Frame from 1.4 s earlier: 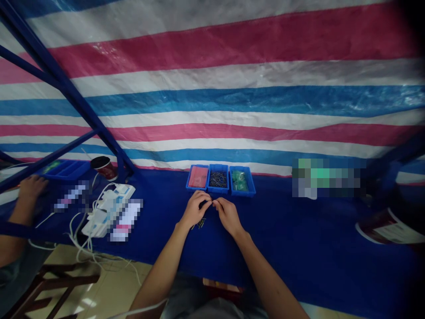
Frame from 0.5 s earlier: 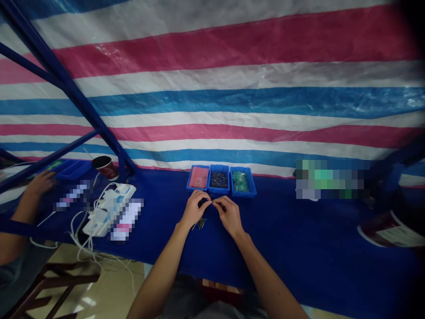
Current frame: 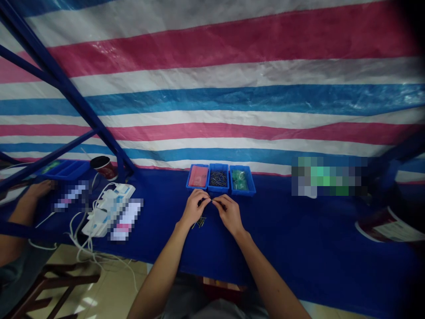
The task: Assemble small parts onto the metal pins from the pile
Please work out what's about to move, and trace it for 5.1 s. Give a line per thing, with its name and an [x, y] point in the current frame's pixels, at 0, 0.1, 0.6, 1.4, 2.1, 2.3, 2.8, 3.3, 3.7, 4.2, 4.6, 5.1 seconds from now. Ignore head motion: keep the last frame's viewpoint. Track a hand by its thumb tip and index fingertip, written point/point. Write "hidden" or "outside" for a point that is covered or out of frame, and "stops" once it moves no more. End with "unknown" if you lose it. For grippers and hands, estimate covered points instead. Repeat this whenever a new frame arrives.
left hand: [210, 199]/[210, 202] [210, 199]/[210, 204] [208, 198]/[205, 210] [211, 200]/[212, 201] [211, 200]/[210, 203] [209, 199]/[207, 207] [210, 199]/[208, 207] [211, 200]/[211, 202] [211, 201]/[212, 201] [211, 200]/[211, 201] [211, 200]/[210, 203] [211, 200]/[207, 207]

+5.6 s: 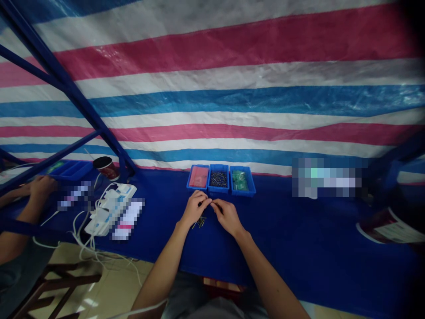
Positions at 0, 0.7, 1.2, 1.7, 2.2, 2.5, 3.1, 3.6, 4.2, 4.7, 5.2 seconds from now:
thin metal pin: [212, 201] [211, 201] [211, 201] [211, 201] [212, 200] [213, 199] [219, 192] hidden hidden hidden hidden
thin metal pin: hidden hidden hidden hidden hidden hidden hidden hidden [204, 208] [206, 205] [211, 199]
left hand: [211, 199]/[207, 208] [210, 201]/[210, 204] [210, 200]/[210, 204] [210, 200]/[210, 204] [210, 201]/[211, 205] [211, 200]/[213, 201] [207, 196]/[209, 197] [199, 192]/[202, 193] [201, 193]/[203, 193] [203, 193]/[205, 194] [207, 196]/[209, 194]
right hand: [213, 204]/[210, 207] [213, 203]/[211, 206] [214, 203]/[211, 207] [214, 203]/[211, 206] [216, 201]/[211, 201] [217, 200]/[214, 202] [224, 192]/[222, 195] [230, 184]/[229, 185] [208, 208]/[207, 207] [209, 206]/[208, 206] [215, 201]/[212, 202]

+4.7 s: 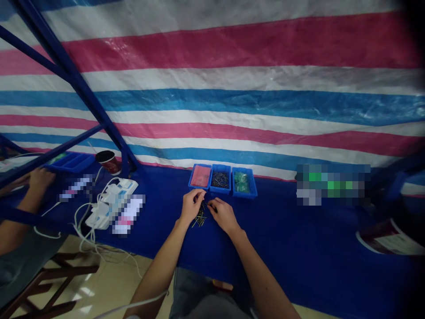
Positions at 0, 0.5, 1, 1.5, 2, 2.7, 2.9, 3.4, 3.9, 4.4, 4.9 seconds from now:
left hand: [204, 193]/[206, 194] [209, 196]/[211, 194] [211, 199]/[212, 199] [211, 199]/[211, 200] [212, 199]/[211, 202] [212, 199]/[212, 200] [212, 200]/[211, 201] [212, 200]/[212, 202] [212, 201]/[212, 201] [212, 199]/[211, 202] [210, 197]/[206, 207]
right hand: [210, 206]/[209, 206] [216, 201]/[213, 202] [217, 200]/[215, 201] [215, 200]/[212, 201] [215, 201]/[212, 201] [216, 200]/[213, 202] [216, 200]/[213, 203] [216, 201]/[213, 202] [216, 201]/[213, 203] [215, 201]/[212, 204] [213, 203]/[210, 205]

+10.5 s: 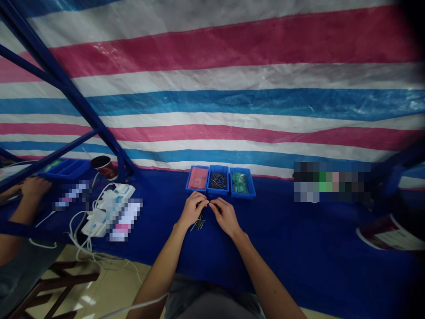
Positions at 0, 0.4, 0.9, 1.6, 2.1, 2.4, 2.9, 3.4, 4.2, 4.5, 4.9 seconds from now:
thin metal pin: [209, 204] [210, 203] [210, 203] [210, 203] [208, 199] [217, 180] hidden hidden hidden hidden hidden
thin metal pin: hidden hidden hidden hidden hidden hidden [201, 210] [203, 206] [204, 203] [208, 202] [210, 201]
left hand: [208, 201]/[207, 207] [209, 202]/[209, 204] [210, 203]/[210, 204] [209, 202]/[209, 204] [199, 194]/[200, 206] [188, 188]/[193, 200] [185, 186]/[192, 198] [188, 186]/[194, 198] [200, 192]/[202, 196] [206, 197]/[208, 196] [208, 201]/[208, 204]
right hand: [212, 204]/[209, 206] [212, 204]/[210, 206] [212, 204]/[210, 206] [212, 204]/[210, 206] [214, 200]/[212, 203] [221, 183]/[222, 181] [203, 209]/[202, 209] [206, 207]/[204, 210] [208, 204]/[207, 206] [211, 203]/[209, 205] [212, 202]/[209, 203]

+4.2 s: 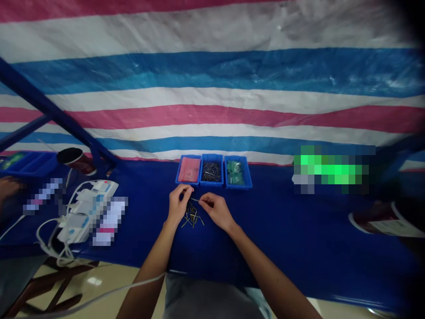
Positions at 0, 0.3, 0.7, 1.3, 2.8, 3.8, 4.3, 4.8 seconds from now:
thin metal pin: [196, 200] [200, 199] stops
left hand: [190, 189]/[193, 192] [198, 195]/[200, 193] [200, 198]/[200, 201] [200, 197]/[195, 206] [202, 199]/[202, 201] stops
right hand: [200, 201]/[200, 202] [204, 200]/[201, 202] stops

